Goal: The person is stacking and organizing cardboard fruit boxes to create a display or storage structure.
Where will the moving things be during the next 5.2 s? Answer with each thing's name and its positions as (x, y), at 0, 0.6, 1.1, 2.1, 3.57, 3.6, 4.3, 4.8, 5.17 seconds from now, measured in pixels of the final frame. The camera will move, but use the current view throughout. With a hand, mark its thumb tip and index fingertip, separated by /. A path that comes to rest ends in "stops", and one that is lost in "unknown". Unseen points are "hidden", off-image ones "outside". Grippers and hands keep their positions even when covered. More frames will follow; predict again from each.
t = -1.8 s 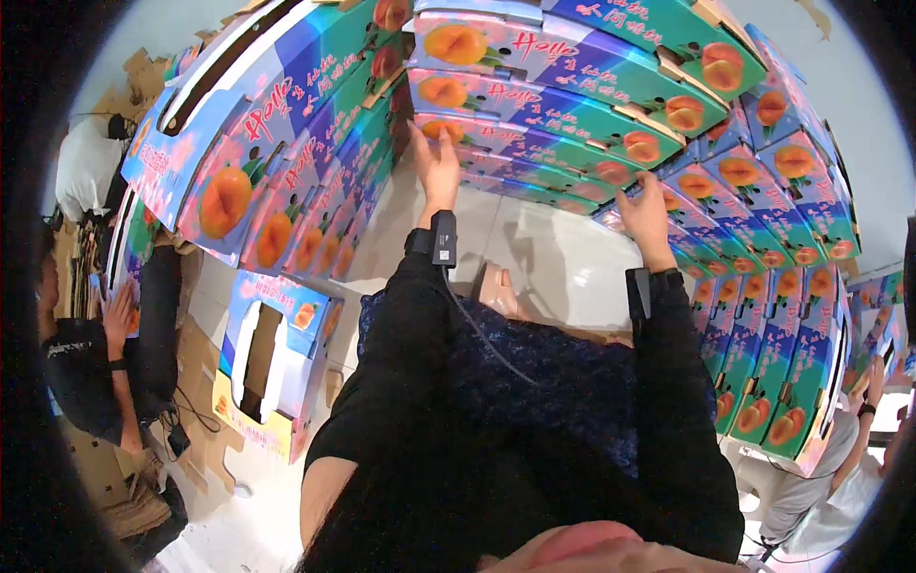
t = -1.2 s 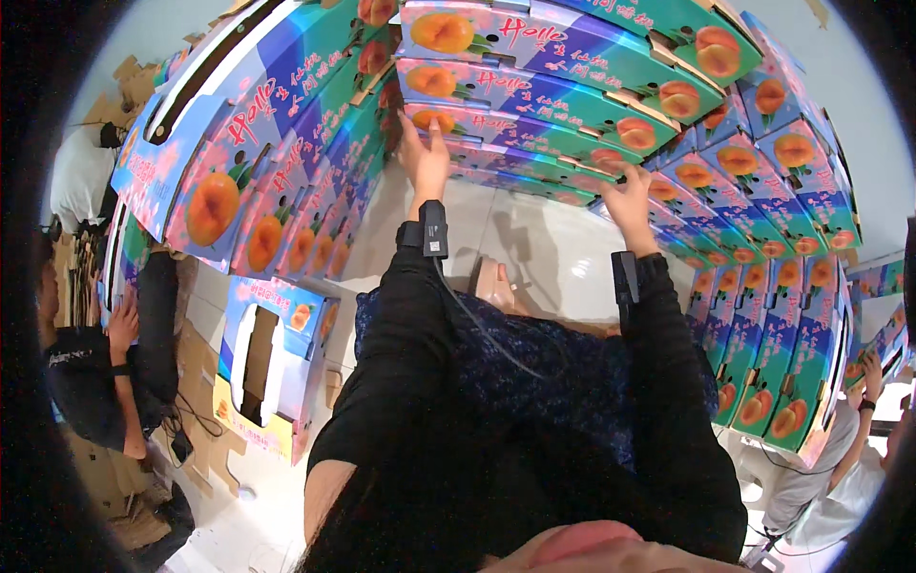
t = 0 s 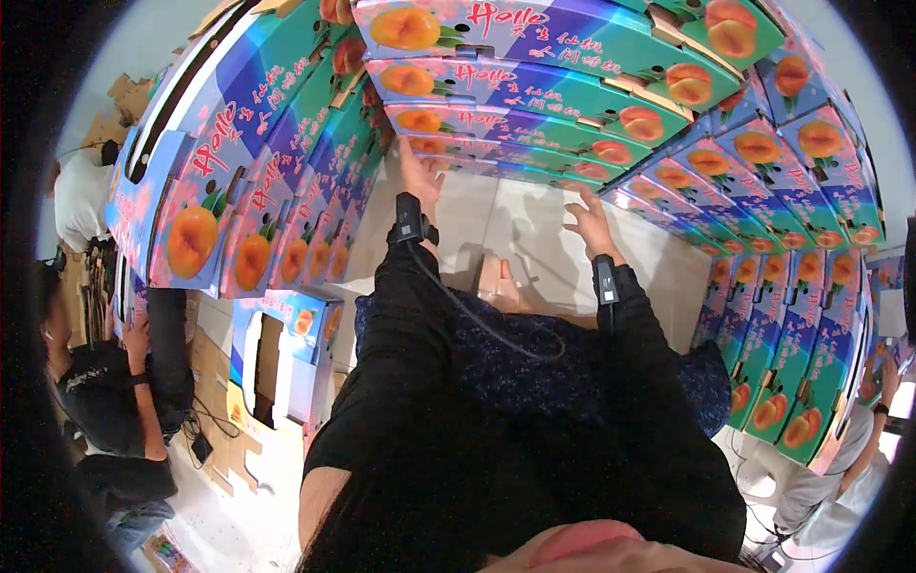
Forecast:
peach-print cardboard box: (279, 370) (279, 370) (279, 370) (279, 370) (215, 378) (219, 377) (239, 402) (235, 278) (193, 271)
left hand: (397, 138)/(420, 142) (438, 123)/(408, 140) (440, 109)/(406, 123) (421, 335)/(420, 290) (285, 398)/(266, 391) (286, 398)/(273, 390) (303, 413)/(295, 403) (299, 400)/(272, 380) (251, 417)/(259, 372)
right hand: (569, 205)/(581, 188) (609, 182)/(633, 172) (599, 188)/(627, 173) (634, 348)/(636, 330) (539, 377)/(536, 330) (510, 393)/(502, 342) (353, 412)/(289, 333) (452, 389)/(427, 304) (421, 415)/(402, 307)

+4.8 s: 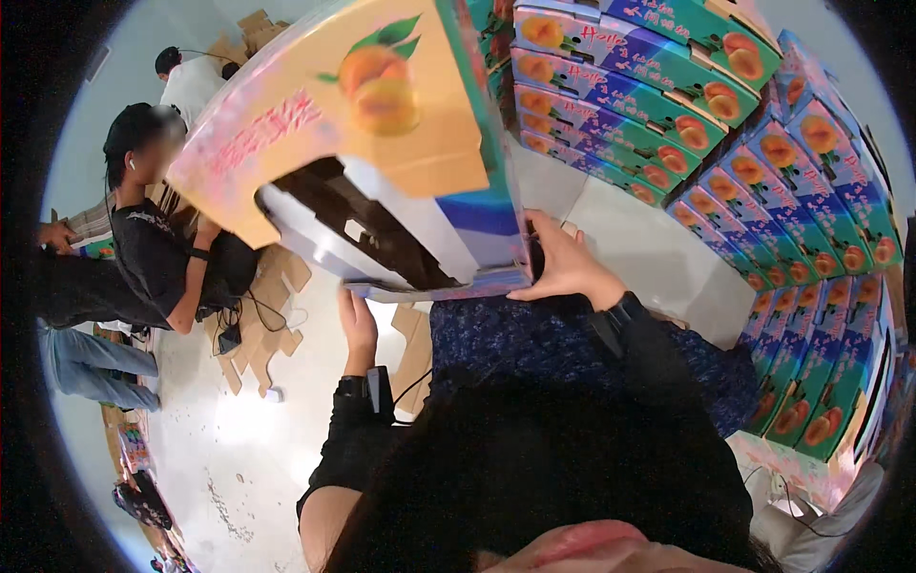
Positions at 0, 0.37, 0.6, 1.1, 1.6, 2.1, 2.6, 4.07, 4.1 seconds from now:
peach-print cardboard box: (365, 165) (337, 141) (295, 88) (350, 22) (368, 23) (371, 35) (372, 44) (342, 70) (343, 73)
stack of peach-print boxes: (422, 106) (422, 106) (422, 106) (422, 106) (422, 106) (422, 106) (422, 106) (421, 124) (421, 127)
left hand: (369, 286)/(350, 265) (323, 274)/(346, 249) (229, 220)/(238, 188) (305, 37)/(261, 62) (286, 44)/(287, 44) (277, 88)/(292, 71) (391, 194)/(393, 196) unknown
right hand: (517, 292)/(520, 215) (491, 287)/(506, 197) (399, 237)/(432, 115) (332, 30)/(339, 53) (315, 55)/(343, 60) (441, 106)/(461, 92) (447, 187)/(442, 195) (441, 190)/(450, 200) (441, 191)/(450, 201)

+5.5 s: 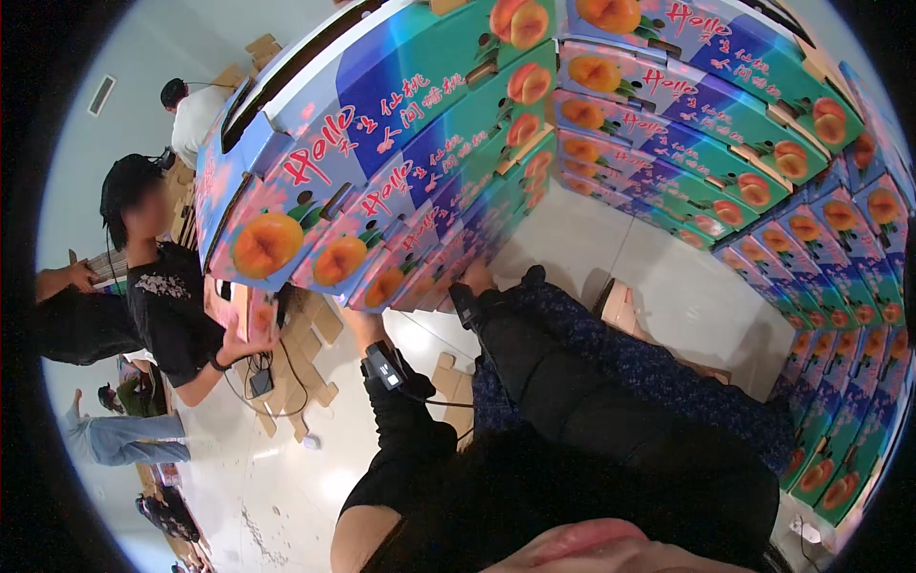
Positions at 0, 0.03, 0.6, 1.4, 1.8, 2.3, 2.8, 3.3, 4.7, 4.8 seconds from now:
peach-print cardboard box: (358, 115) (357, 116) (358, 94) stops
peach-print cardboard box: (246, 312) (246, 312) (246, 312) (364, 353) (379, 367) (375, 380) (294, 396) (363, 380) (395, 385) (395, 385)
left hand: (355, 271)/(347, 257) (352, 273)/(347, 259) (331, 406)/(270, 395) (404, 354)/(367, 353) (413, 359)/(381, 371) (388, 364)/(377, 391) (320, 394)/(318, 422) (382, 365)/(370, 391) (465, 335)/(452, 333) (454, 346)/(444, 343)
right hand: (451, 256)/(471, 259) (452, 256)/(472, 259) (505, 222)/(516, 232) (502, 229)/(511, 238) (492, 227)/(500, 236) (481, 228)/(486, 232) (472, 225)/(483, 227) (463, 235)/(467, 230) unknown

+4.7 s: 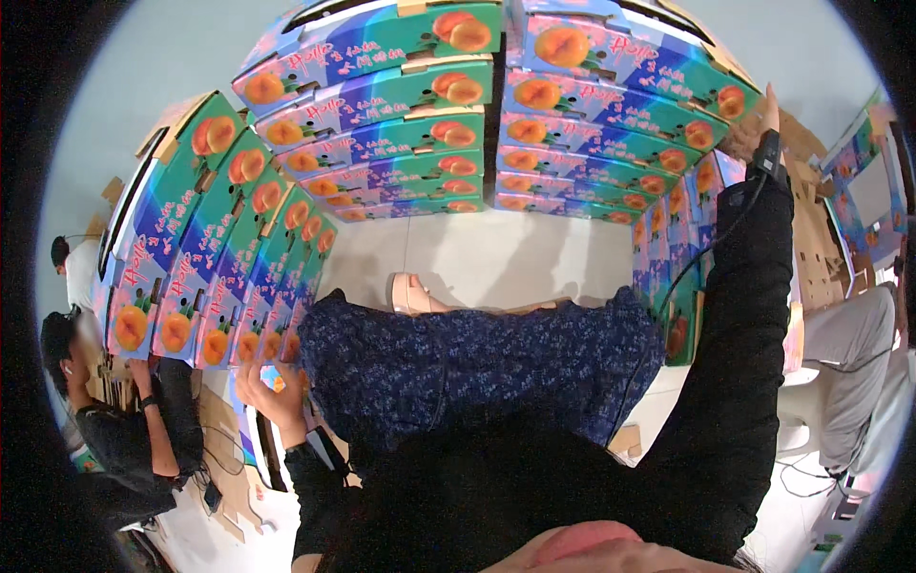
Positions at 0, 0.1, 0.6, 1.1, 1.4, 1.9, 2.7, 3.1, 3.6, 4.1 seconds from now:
peach-print cardboard box: (637, 60) (638, 57) (652, 70) (641, 98) (646, 101) (666, 103) (695, 73) (671, 50) (649, 56) (633, 63)
left hand: (273, 359)/(257, 358) (271, 371)/(257, 369) (280, 354)/(270, 349) (287, 347)/(281, 343) (288, 351)/(283, 348) (290, 349)/(287, 347) (287, 343)/(316, 338) (274, 341)/(296, 327) (291, 359)/(306, 375) (313, 420)/(265, 415)
right hand: (767, 87)/(753, 100) (758, 79)/(733, 80) (788, 104)/(771, 102) (779, 145)/(752, 136) (781, 150)/(755, 136) (815, 162)/(793, 143) (806, 121)/(790, 116) (787, 98)/(772, 86) (782, 97)/(770, 94) (791, 96)/(801, 96)

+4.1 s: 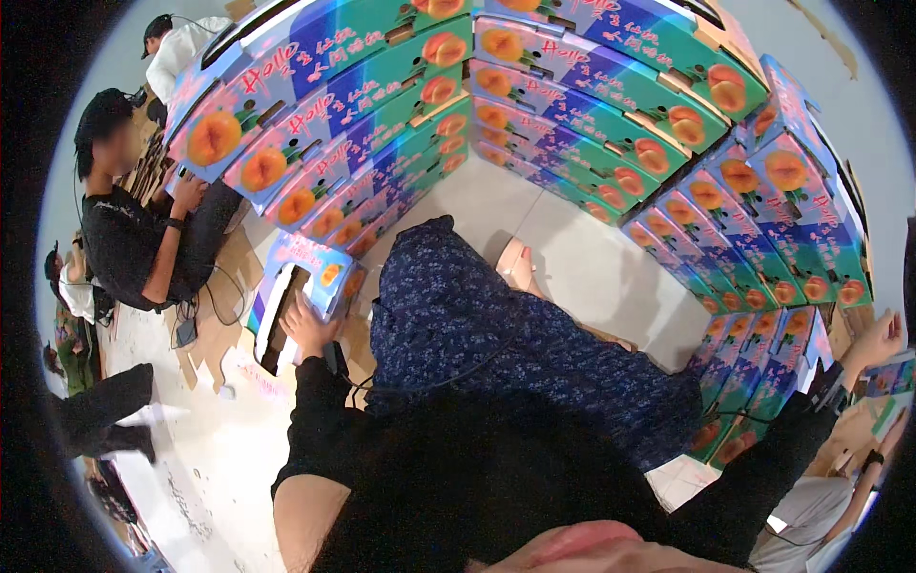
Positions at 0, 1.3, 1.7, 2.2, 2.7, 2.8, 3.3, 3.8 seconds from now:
peach-print cardboard box: (293, 308) (203, 280) (429, 258) (796, 441) (807, 492) (801, 480) (800, 472) hidden
left hand: (340, 320)/(294, 291) (286, 331)/(244, 326) (317, 304)/(296, 290) (705, 387)/(733, 413) (696, 348)/(718, 345) (691, 338)/(708, 334) (678, 327)/(685, 328) (658, 298)/(665, 298)
right hand: (890, 311)/(895, 315) (358, 355)/(337, 220) (461, 375)/(510, 241) (694, 503)/(723, 468) (727, 556)/(738, 541) (734, 545)/(742, 530) (751, 532)/(756, 509) unknown

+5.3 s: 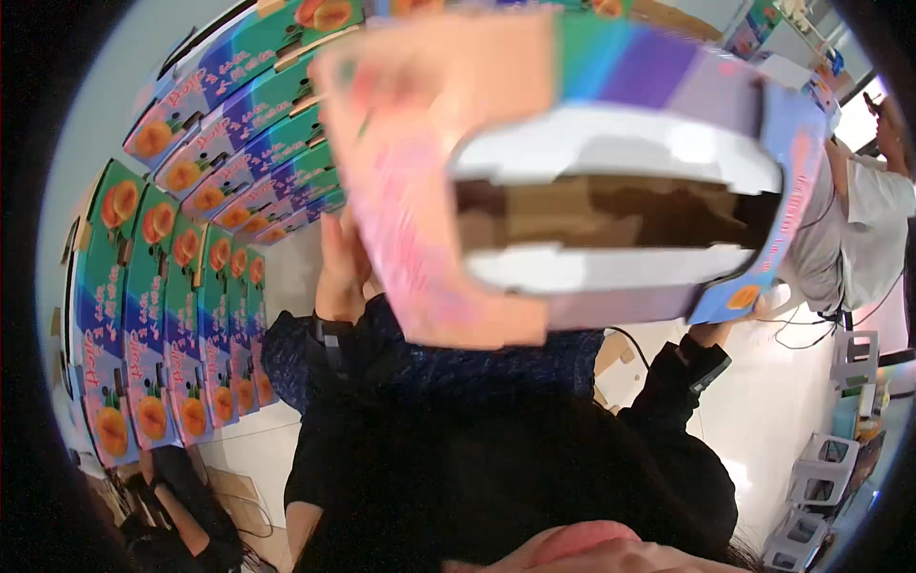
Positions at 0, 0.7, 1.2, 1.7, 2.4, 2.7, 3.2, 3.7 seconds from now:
peach-print cardboard box: (580, 186) (486, 155) (518, 128) (737, 154) (694, 127) (673, 109) stops
left hand: (311, 215)/(369, 173) (282, 252)/(294, 214) (426, 264)/(441, 212) (538, 288)/(547, 265) (459, 246)/(467, 242) (449, 244)/(461, 245) (435, 243)/(452, 247) (412, 238)/(431, 238)
right hand: (763, 319)/(754, 275) (705, 223)/(618, 160) (589, 298)/(559, 250) (805, 268)/(781, 211) (789, 196)/(767, 187) (785, 197)/(801, 221) (516, 15)/outside outside

